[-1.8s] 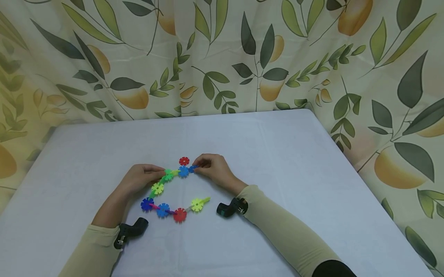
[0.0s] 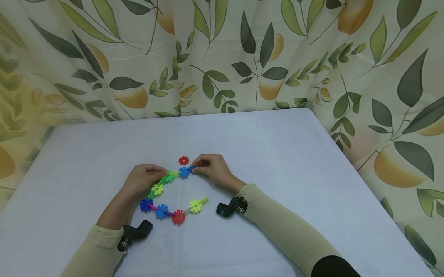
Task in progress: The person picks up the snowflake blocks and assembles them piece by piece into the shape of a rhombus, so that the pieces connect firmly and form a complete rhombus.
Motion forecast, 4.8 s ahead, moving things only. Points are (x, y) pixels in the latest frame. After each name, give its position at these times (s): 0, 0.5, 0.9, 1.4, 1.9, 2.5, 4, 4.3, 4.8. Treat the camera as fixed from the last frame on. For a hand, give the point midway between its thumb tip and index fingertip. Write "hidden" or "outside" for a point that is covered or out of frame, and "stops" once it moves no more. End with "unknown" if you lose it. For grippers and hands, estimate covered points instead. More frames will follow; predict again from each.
multicolored snowflake block chain: (157, 189) (165, 188) (165, 189) stops
blue snowflake block: (191, 169) (199, 165) (198, 164) (200, 166) (199, 166) (199, 168) stops
yellow and white snowflake block segment: (196, 206) (208, 206) stops
left hand: (175, 173) (180, 171) (180, 171) (180, 172) (180, 173) (181, 173) (181, 174) (182, 173) (190, 171)

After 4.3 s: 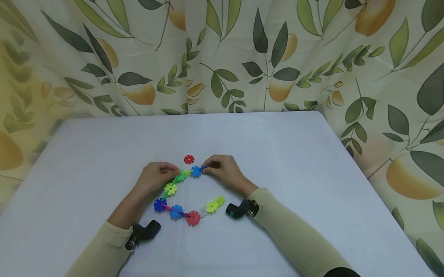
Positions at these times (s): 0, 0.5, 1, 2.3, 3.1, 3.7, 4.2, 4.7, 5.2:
multicolored snowflake block chain: (171, 189) (170, 191) (168, 194) (169, 194) (168, 193) (167, 192) (164, 195) stops
blue snowflake block: (203, 168) (202, 169) (200, 171) (198, 170) (199, 169) (198, 170) (195, 170) (191, 170) (192, 170)
left hand: (187, 172) (195, 171) (200, 173) (200, 172) (198, 172) (192, 171) (183, 176) (171, 183) (168, 203)
right hand: (210, 169) (209, 170) (207, 172) (205, 172) (207, 170) (214, 174) (216, 190) (215, 200) (210, 206)

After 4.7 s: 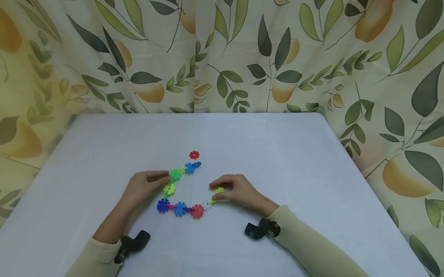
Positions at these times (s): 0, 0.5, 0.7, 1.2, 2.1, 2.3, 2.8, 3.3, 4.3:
multicolored snowflake block chain: (169, 189) (170, 189) (171, 188) (170, 181) (171, 181) (171, 179) (171, 177) (171, 177) (171, 171)
blue snowflake block: (197, 165) (197, 164) (199, 163) (196, 158) (196, 157) (198, 156) (198, 156) (199, 155) (202, 154)
left hand: (178, 176) (175, 195) (176, 193) (176, 185) (176, 193) (175, 191) (175, 191) (176, 191) (178, 187)
right hand: (219, 193) (214, 198) (213, 200) (215, 195) (217, 193) (216, 194) stops

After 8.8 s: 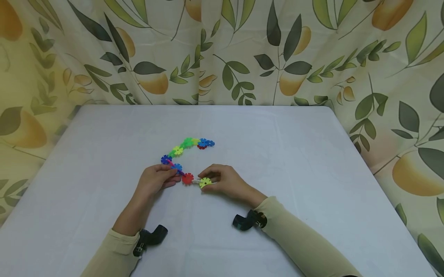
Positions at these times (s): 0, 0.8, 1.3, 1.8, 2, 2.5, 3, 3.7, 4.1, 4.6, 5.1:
multicolored snowflake block chain: (178, 151) (179, 151) (178, 151) (178, 152) (178, 152) (177, 155) (177, 158) (178, 161) (173, 169) (172, 176) (170, 178)
blue snowflake block: (210, 143) (211, 143) (211, 144) (211, 144) (210, 144) (209, 144) (208, 144) (207, 145) (196, 144) (192, 150) (191, 150)
yellow and white snowflake block segment: (205, 183) (204, 180) (202, 180) (203, 180) (204, 179) (208, 177) (213, 175) stops
left hand: (184, 170) (185, 170) (184, 170) (184, 170) (184, 171) (186, 177) (181, 178) (184, 158) (179, 166) (177, 175) (176, 165)
right hand: (208, 183) (207, 180) (204, 180) (204, 180) (205, 180) (207, 181) (211, 179) (222, 158) (219, 153) (212, 146) (205, 148)

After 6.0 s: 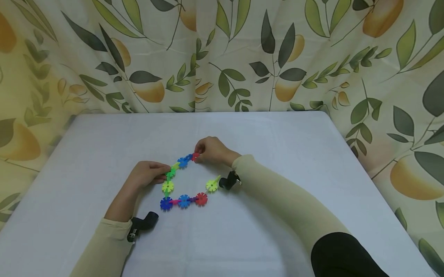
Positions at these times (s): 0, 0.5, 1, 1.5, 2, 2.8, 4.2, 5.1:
multicolored snowflake block chain: (168, 187) (169, 187) (178, 191) (179, 192) (180, 193) (182, 196) stops
blue snowflake block: (189, 158) (191, 159) (202, 162) (201, 162) (203, 164) stops
red snowflake block: (196, 157) (205, 157) (217, 160) (214, 158) (213, 160) (212, 162) stops
yellow and white snowflake block segment: (212, 185) (213, 186) (220, 189) (220, 190) (221, 190) (224, 189) (227, 194) (226, 194)
left hand: (177, 169) (180, 169) (189, 171) (198, 163) (203, 165) stops
right hand: (203, 157) (213, 154) (223, 157) (220, 155) (219, 156) (217, 159) (242, 178) (235, 196)

